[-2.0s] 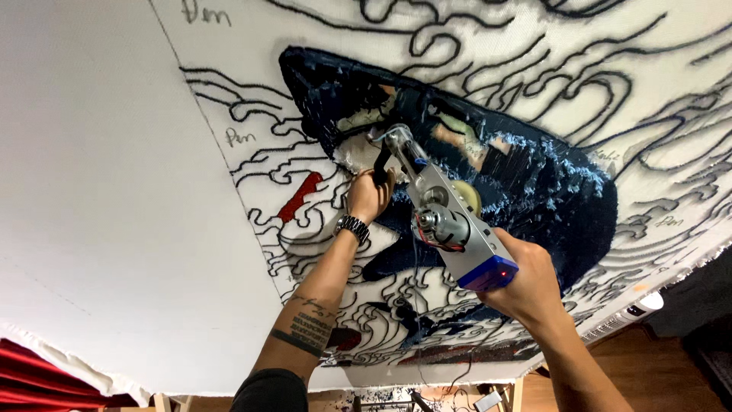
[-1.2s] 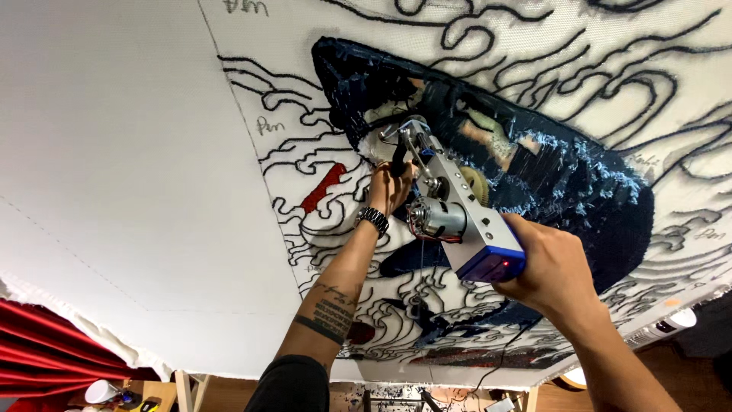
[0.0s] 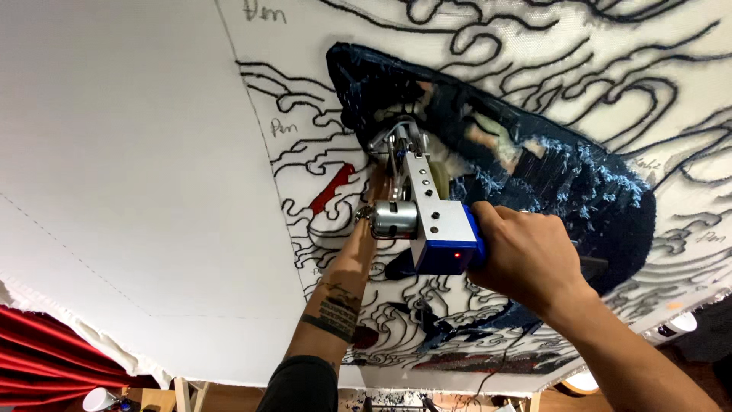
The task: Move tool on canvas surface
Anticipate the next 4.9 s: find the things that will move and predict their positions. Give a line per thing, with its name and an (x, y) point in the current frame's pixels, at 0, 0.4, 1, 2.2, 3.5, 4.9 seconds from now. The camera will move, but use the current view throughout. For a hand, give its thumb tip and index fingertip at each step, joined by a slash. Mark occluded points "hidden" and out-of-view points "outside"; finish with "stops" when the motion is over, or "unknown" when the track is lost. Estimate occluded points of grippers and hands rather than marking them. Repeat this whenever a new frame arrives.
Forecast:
silver and blue tufting gun: (427, 208) (417, 208) (393, 208) (496, 255) (549, 275) (552, 238)
left hand: (373, 228)/(358, 223) (373, 228)/(353, 222) (412, 174)/(382, 172) (420, 211)/(409, 203) (458, 243)/(456, 244) (460, 221)/(456, 226)
right hand: (471, 269)/(477, 216) (461, 266)/(472, 222) (443, 252)/(452, 221) (494, 322)/(499, 316) (550, 353)/(536, 313) (548, 308)/(554, 264)

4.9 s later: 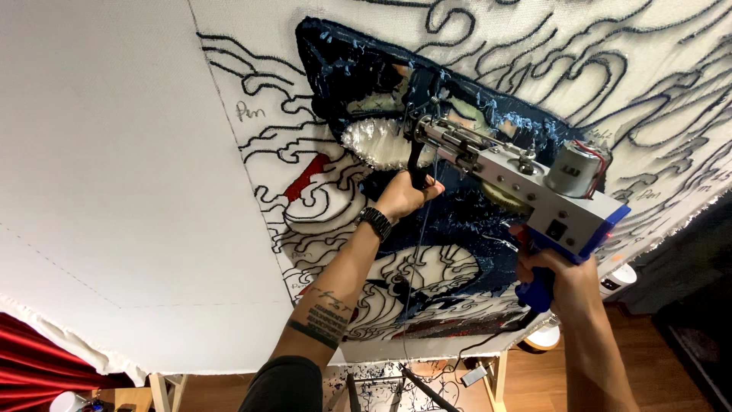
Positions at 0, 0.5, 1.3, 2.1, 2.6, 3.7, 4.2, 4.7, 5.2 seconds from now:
silver and blue tufting gun: (526, 195) (486, 177) (506, 172) (479, 176) (475, 176) (462, 181) (452, 177) (443, 175) (445, 191)
left hand: (440, 187)/(437, 192) (431, 170)/(419, 171) (443, 156)/(437, 162) (415, 144)/(406, 157) (442, 149)/(410, 166) (401, 153)/(412, 146) (394, 149)/(400, 148) (393, 149)/(391, 142) (393, 156)/(389, 159)
right hand: (526, 255)/(529, 217) (492, 235)/(498, 226) (521, 229)/(539, 191) (501, 236)/(506, 218) (488, 235)/(493, 213) (490, 243)/(481, 194) (484, 237)/(473, 187) (474, 230)/(457, 175) (463, 241)/(463, 192)

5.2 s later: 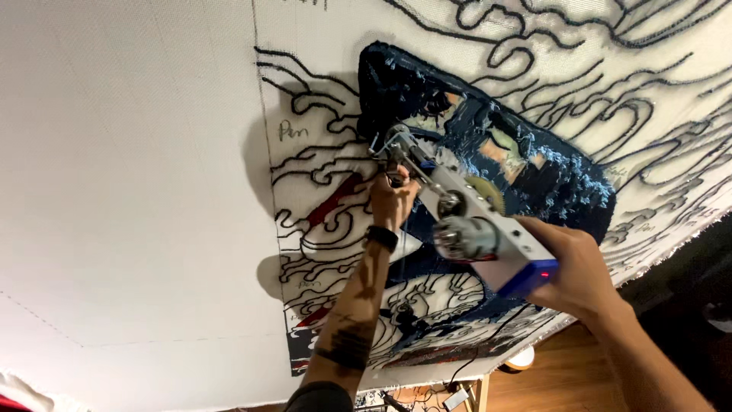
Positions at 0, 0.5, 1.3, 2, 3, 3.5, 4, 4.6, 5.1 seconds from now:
silver and blue tufting gun: (474, 222) (584, 238) (557, 229) (599, 250) (570, 222) (543, 202) (512, 205) (513, 211) (518, 206)
left hand: (409, 182)/(405, 184) (463, 209)/(459, 216) (461, 204)/(453, 216) (482, 225)/(471, 240) (460, 208)/(460, 208) (443, 189)/(442, 195) (442, 179)/(436, 182) (450, 187)/(437, 180) (452, 178)/(433, 175)
right hand: (507, 278)/(504, 226) (590, 313)/(571, 274) (584, 298)/(596, 258) (616, 324)/(610, 299) (588, 294)/(583, 256) (556, 273)/(563, 231) (520, 270)/(531, 258) (499, 273)/(500, 261) (501, 267)/(499, 258)

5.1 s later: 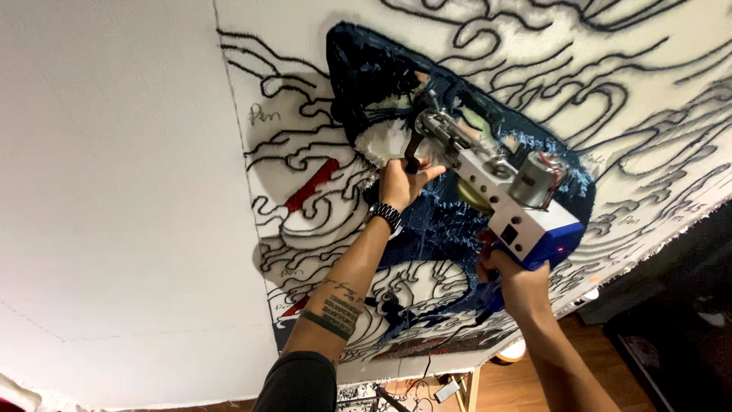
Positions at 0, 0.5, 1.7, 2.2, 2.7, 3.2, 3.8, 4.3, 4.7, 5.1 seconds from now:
silver and blue tufting gun: (503, 197) (502, 201) (543, 230) (537, 219) (499, 203) (500, 205) (507, 199) (546, 228) (571, 221) (549, 205)
left hand: (440, 171)/(423, 167) (441, 169)/(430, 167) (445, 204)/(438, 210) (439, 199)/(433, 207) (442, 188)/(433, 189) (444, 185)/(430, 182) (439, 174)/(431, 168) (463, 195)/(461, 199) (471, 195)/(467, 198) (458, 186)/(451, 189)
right hand: (483, 257)/(481, 248) (483, 257)/(484, 265) (544, 306)/(540, 267) (536, 290)/(525, 258) (492, 272)/(494, 263) (484, 267)/(482, 250) (490, 262)/(504, 261) (549, 308)/(539, 264) (578, 308)/(551, 264) (558, 283)/(537, 248)

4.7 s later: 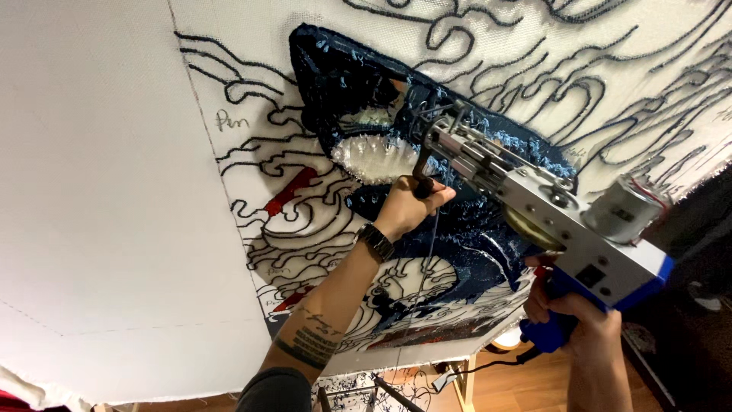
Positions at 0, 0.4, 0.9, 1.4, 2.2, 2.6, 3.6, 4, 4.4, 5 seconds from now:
silver and blue tufting gun: (548, 217) (527, 201) (522, 190) (535, 194) (474, 187) (490, 181) (498, 166) (501, 162) (530, 180) (564, 197)
left hand: (451, 192)/(449, 195) (439, 183)/(434, 186) (441, 174)/(435, 183) (442, 174)/(445, 187) (431, 157)/(424, 157) (431, 156)/(425, 151) (441, 139)/(427, 133) (444, 132)/(434, 126) (445, 147)/(448, 152) (456, 171)/(458, 181)
right hand: (553, 304)/(529, 260) (535, 280)/(516, 244) (525, 267)/(524, 222) (535, 270)/(531, 223) (466, 269)/(468, 262) (463, 241)/(462, 228) (473, 227)/(474, 225) (479, 227)/(475, 211) (514, 249)/(516, 245) (550, 282)/(534, 245)

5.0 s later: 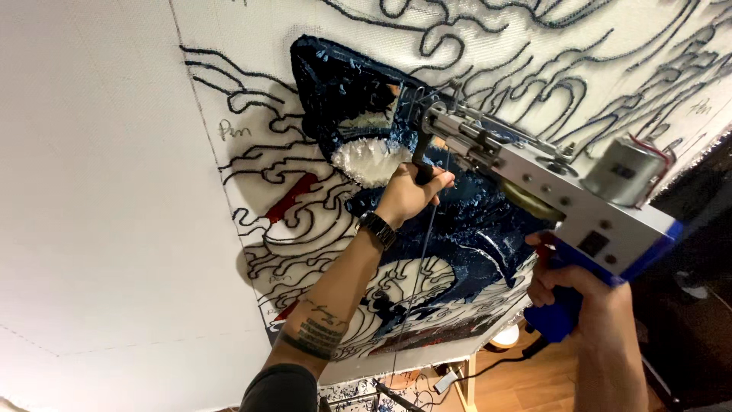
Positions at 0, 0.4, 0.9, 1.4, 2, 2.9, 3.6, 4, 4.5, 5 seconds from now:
silver and blue tufting gun: (554, 195) (529, 181) (493, 163) (491, 172) (496, 155) (571, 198) (512, 198) (505, 203) (495, 201) (467, 195)
left hand: (449, 174)/(451, 183) (440, 166)/(441, 177) (432, 149)/(427, 149) (427, 149)/(419, 150) (436, 135)/(426, 134) (465, 177)/(459, 186) (437, 190)/(432, 202) (439, 188)/(434, 197) (433, 182)/(426, 195) (403, 174)/(413, 173)
right hand: (546, 276)/(529, 241) (526, 254)/(523, 222) (489, 224)/(498, 198) (470, 232)/(469, 225) (475, 226)/(470, 203) (572, 289)/(551, 250) (516, 272)/(512, 231) (503, 278)/(504, 241) (488, 270)/(491, 241) (467, 264)/(472, 237)

